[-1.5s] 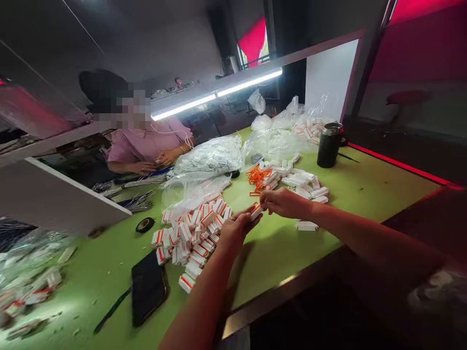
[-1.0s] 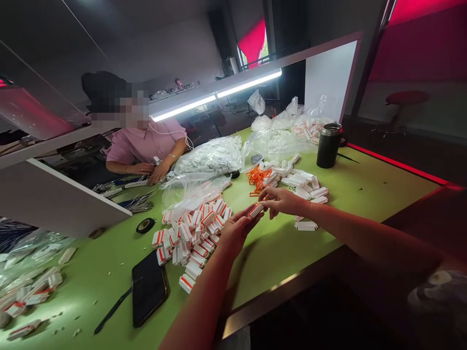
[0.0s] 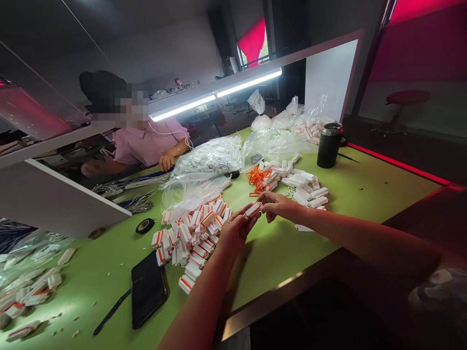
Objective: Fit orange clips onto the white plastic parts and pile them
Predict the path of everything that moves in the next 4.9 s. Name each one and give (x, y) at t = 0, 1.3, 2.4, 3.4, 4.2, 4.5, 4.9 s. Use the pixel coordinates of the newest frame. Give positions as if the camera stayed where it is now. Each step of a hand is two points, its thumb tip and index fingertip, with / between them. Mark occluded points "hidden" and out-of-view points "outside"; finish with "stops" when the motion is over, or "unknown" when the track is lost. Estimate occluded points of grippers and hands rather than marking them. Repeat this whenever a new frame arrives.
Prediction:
white plastic part: hidden hidden (242, 205) (251, 210) stops
right hand: (260, 209)/(259, 206) (277, 186)/(273, 184) (271, 189)/(269, 190) (262, 206)/(259, 207) (261, 203)/(261, 204) (261, 202)/(261, 202) (259, 202)/(257, 199)

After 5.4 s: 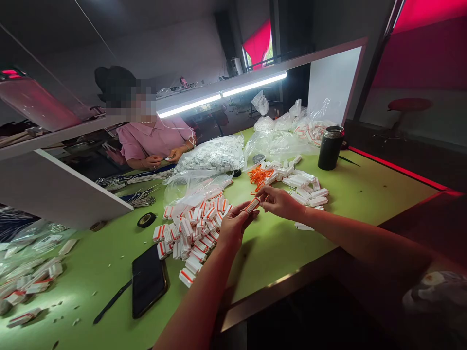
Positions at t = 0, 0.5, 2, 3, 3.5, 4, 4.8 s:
white plastic part: (252, 205) (236, 199) (247, 199) stops
orange clip: (252, 205) (238, 200) (247, 199) stops
orange clip: hidden hidden hidden (259, 206) (264, 220) (255, 215) (253, 208)
left hand: (251, 211)/(250, 203) (235, 203)/(233, 196) (256, 209)/(262, 208) (246, 206)/(247, 201) (261, 218)/(263, 209) (252, 216)/(255, 204) (250, 214)/(252, 203)
right hand: (261, 204)/(258, 199) (258, 212)/(252, 209) (259, 203)/(260, 200) (262, 201)/(263, 203) (263, 215)/(265, 219) (259, 214)/(263, 208) (258, 205)/(264, 208)

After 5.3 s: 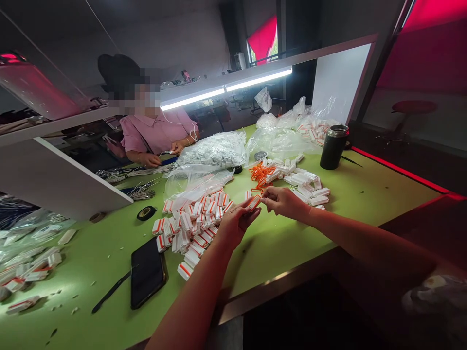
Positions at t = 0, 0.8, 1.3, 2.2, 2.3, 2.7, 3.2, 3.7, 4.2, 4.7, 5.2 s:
white plastic part: (253, 202) (253, 203) (253, 203) (255, 205) (257, 204) (258, 206) (259, 208) (259, 208) (263, 218) (258, 209) (252, 203)
orange clip: (254, 203) (253, 203) (253, 203) (256, 205) (257, 204) (258, 207) (259, 209) (259, 208) (263, 218) (258, 209) (252, 203)
left hand: (249, 210)/(253, 199) (253, 211)/(252, 198) (253, 211)/(252, 198) (253, 208)/(253, 200) (252, 207)/(252, 200) (255, 208)/(256, 202) (253, 208)/(255, 200) (254, 210)/(255, 200) (262, 218)/(264, 204) (255, 208)/(256, 200) (251, 203)/(249, 194)
right hand: (260, 200)/(265, 204) (263, 198)/(265, 201) (263, 200)/(264, 200) (263, 199)/(263, 197) (263, 199)/(263, 198) (262, 200)/(261, 198) (264, 204)/(264, 207) (264, 206)/(264, 208) (263, 210)/(264, 213) (258, 209)/(258, 209) (255, 209)/(257, 208)

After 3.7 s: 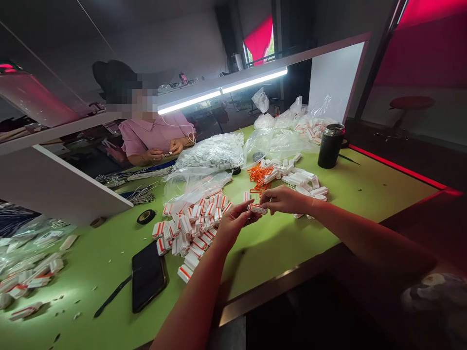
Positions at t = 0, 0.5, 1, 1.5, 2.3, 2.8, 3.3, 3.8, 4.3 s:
white plastic part: (258, 209) (261, 219) (256, 210) (251, 204) hidden hidden (234, 197) (238, 198) (239, 201)
orange clip: (258, 209) (261, 219) (256, 210) (251, 204) hidden hidden (234, 197) (238, 198) (239, 201)
left hand: (252, 211)/(253, 201) (260, 218)/(262, 204) (253, 209)/(255, 201) (249, 204)/(247, 195) (236, 207)/(238, 208) (236, 200)/(237, 193) (237, 200)/(236, 190) unknown
right hand: (262, 207)/(263, 209) (261, 211)/(263, 214) (257, 210)/(257, 210) (253, 210)/(255, 209) (249, 201)/(248, 200) (245, 197)/(245, 198) (237, 196)/(241, 195) (241, 196)/(242, 196) (242, 208)/(238, 196)

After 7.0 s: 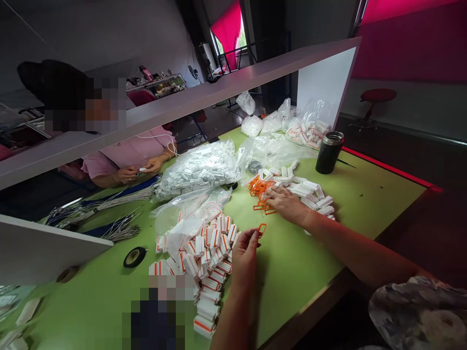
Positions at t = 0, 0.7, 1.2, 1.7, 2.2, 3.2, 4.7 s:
orange clip: (261, 229) (274, 235) (274, 235) (271, 232) (264, 232) (267, 220) (261, 226)
white plastic part: hidden (280, 180) (273, 183) (271, 222) (266, 231) (271, 225) (261, 226)
left hand: (256, 233)/(256, 231) (272, 239)/(273, 233) (271, 238)/(269, 231) (264, 235)/(265, 229) (261, 234)/(259, 229) (273, 235)/(271, 226) (258, 234)/(255, 224)
right hand: (271, 204)/(264, 202) (284, 184)/(282, 178) (279, 187)/(274, 182) (275, 221)/(271, 220) (268, 226)/(269, 226) (270, 214)/(275, 215) (271, 220)/(271, 222)

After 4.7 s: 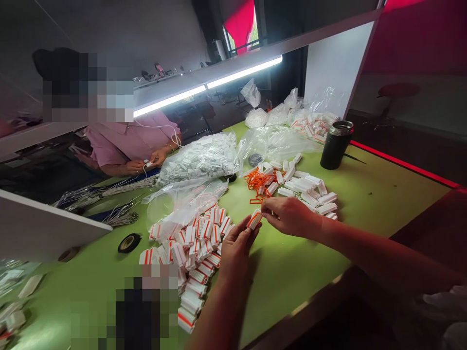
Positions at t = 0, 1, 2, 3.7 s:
orange clip: (255, 220) (255, 220) (253, 221) (273, 231)
white plastic part: (255, 220) (255, 220) (253, 221) (273, 231)
left hand: (250, 228)/(249, 218) (252, 229)/(250, 219) (249, 231)/(248, 217) (274, 239)/(271, 225)
right hand: (266, 214)/(265, 216) (264, 212)/(266, 215) (261, 217)/(256, 210) (326, 140)/(338, 125)

